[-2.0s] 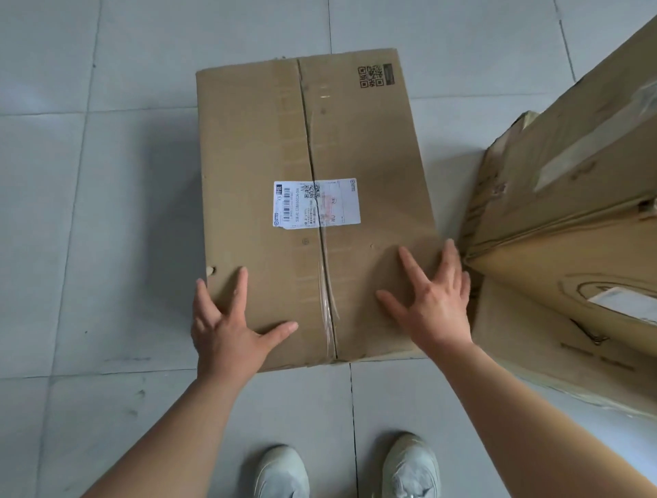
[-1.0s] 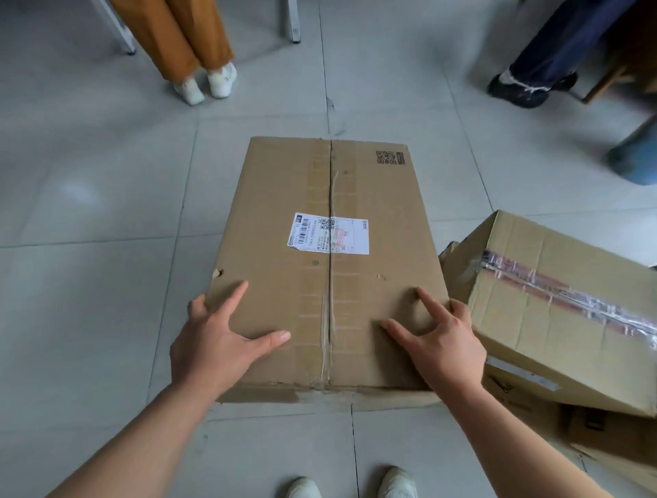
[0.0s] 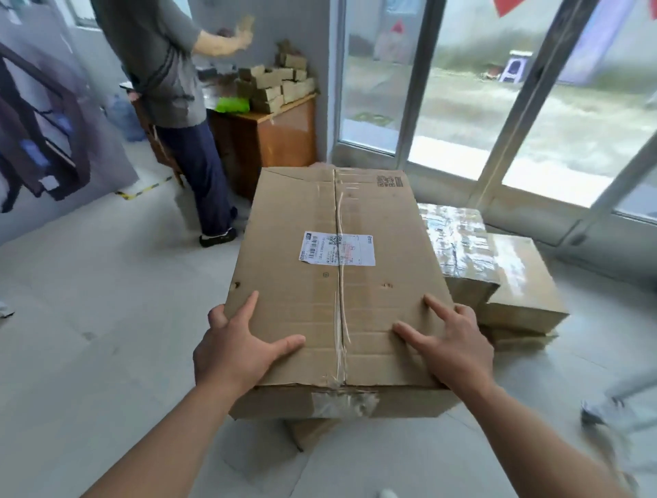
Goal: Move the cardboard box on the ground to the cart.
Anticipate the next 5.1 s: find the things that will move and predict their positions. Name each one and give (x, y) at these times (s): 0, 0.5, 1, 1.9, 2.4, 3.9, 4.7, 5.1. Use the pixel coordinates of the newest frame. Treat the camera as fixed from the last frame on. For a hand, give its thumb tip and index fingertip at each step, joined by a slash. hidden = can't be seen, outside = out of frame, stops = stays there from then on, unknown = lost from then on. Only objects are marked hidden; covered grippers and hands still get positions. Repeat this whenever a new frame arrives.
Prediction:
brown cardboard box with white label and dented edge: (339, 282) (644, 307) outside outside outside outside outside outside
left hand: (303, 335)/(251, 287) (612, 343)/(531, 269) outside outside outside outside outside outside
right hand: (396, 322)/(423, 292) outside outside outside outside outside outside outside

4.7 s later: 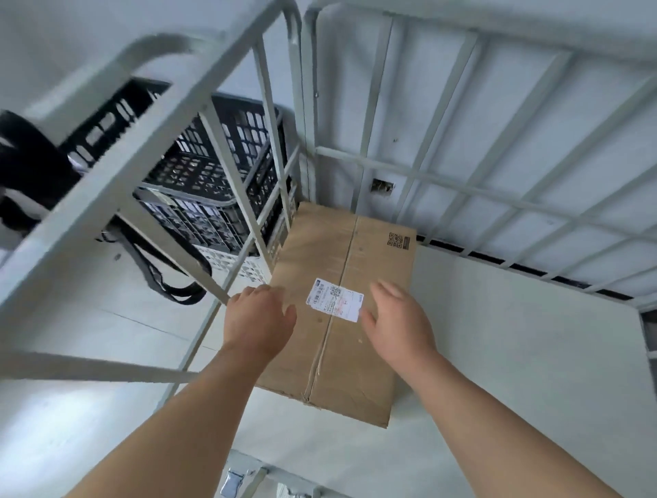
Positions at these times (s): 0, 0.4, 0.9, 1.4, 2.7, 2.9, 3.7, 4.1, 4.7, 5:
left hand: (290, 299)/(281, 295) (78, 371)/(77, 349) unknown
right hand: (366, 306)/(372, 299) (255, 297)/(268, 232) unknown

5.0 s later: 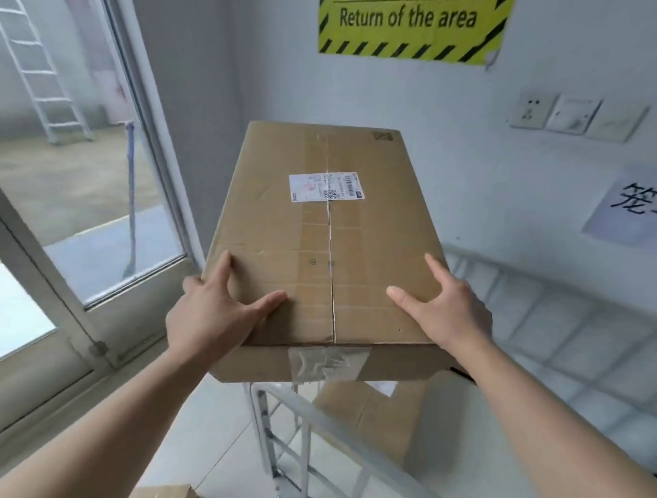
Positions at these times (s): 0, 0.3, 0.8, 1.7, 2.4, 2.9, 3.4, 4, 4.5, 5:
smooth brown cardboard box with white label: (331, 241) (491, 275) (559, 361) (509, 420) (479, 426) (469, 427) (475, 437) stops
left hand: (286, 292)/(235, 256) (454, 312)/(387, 276) (524, 372)/(468, 331) (484, 426)/(447, 396) (454, 456)/(425, 417) (442, 464)/(418, 430) (456, 408)/(449, 398) (437, 337)/(425, 332) (220, 411)/(203, 403) outside
right hand: (390, 286)/(427, 250) (549, 324)/(587, 299) (618, 411)/outside (546, 457)/(575, 461) (502, 481)/(533, 476) (486, 489)/(520, 485) (501, 430)/(508, 420) (462, 338)/(459, 321) (260, 367)/(255, 344) (104, 477)/(101, 455)

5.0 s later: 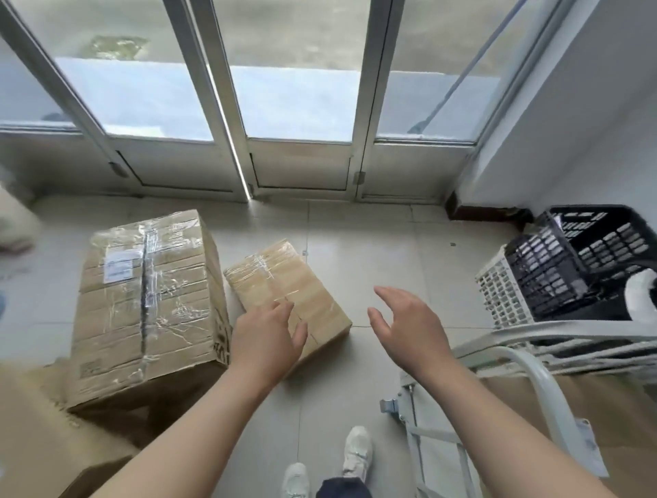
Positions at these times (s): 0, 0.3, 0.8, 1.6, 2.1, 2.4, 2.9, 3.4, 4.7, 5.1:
flat cardboard box with brown tape strips: (287, 296) (287, 296) (287, 296) (286, 301) (300, 296) (319, 285) (352, 216) (493, 176) hidden hidden
left hand: (305, 316)/(294, 300) (295, 311)/(286, 309) (296, 327)/(282, 320) (300, 344)/(276, 331) (301, 320)/(279, 312) (309, 297)/(286, 286) (338, 240)/(310, 218) (439, 212)/(411, 156) unknown
right hand: (371, 307)/(373, 285) (344, 300)/(344, 287) (331, 311)/(331, 301) (323, 324)/(328, 302) (328, 303)/(338, 289) (345, 290)/(360, 279) (394, 234)/(418, 222) (560, 242)/(636, 232) unknown

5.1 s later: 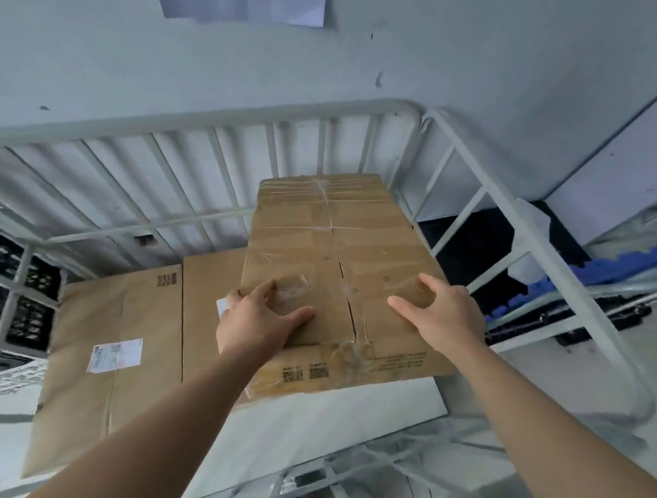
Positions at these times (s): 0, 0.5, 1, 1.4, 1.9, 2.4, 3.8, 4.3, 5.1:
flat cardboard box with brown tape strips: (341, 272) (375, 276) (367, 284) (360, 288) (358, 287) (261, 390) stops
left hand: (314, 305)/(274, 277) (354, 307)/(322, 294) (356, 317)/(328, 306) (351, 334)/(324, 314) (350, 338)/(327, 315) (347, 320)/(335, 313) unknown
right hand: (389, 295)/(420, 272) (401, 295)/(418, 282) (391, 306)/(406, 292) (383, 323)/(397, 302) (382, 326)/(394, 303) (377, 314)/(384, 301) unknown

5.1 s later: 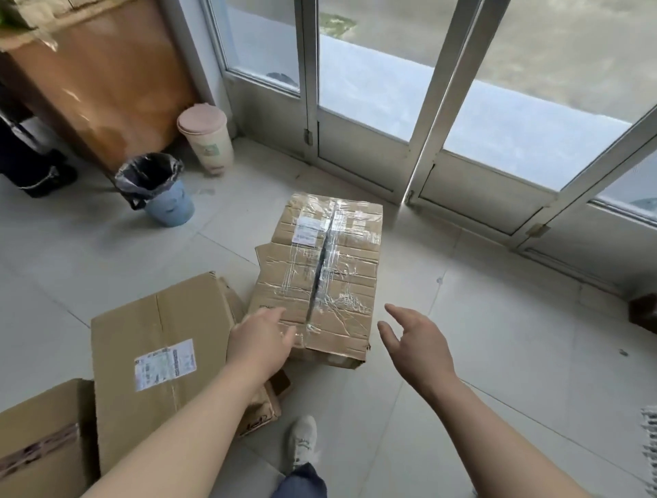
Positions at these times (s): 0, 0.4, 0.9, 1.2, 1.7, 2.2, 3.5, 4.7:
large SF Express box with shiny clear tape: (320, 275) (320, 275) (321, 277) (325, 271) (362, 259) (539, 275) hidden outside
left hand: (293, 320)/(283, 302) (283, 310)/(266, 291) (292, 309)/(269, 282) (299, 304)/(277, 275) (330, 278)/(306, 247) (508, 306)/(463, 227) unknown
right hand: (380, 322)/(383, 304) (344, 315)/(354, 298) (339, 321)/(357, 300) (345, 309)/(363, 290) (394, 289)/(416, 274) (656, 382)/outside unknown

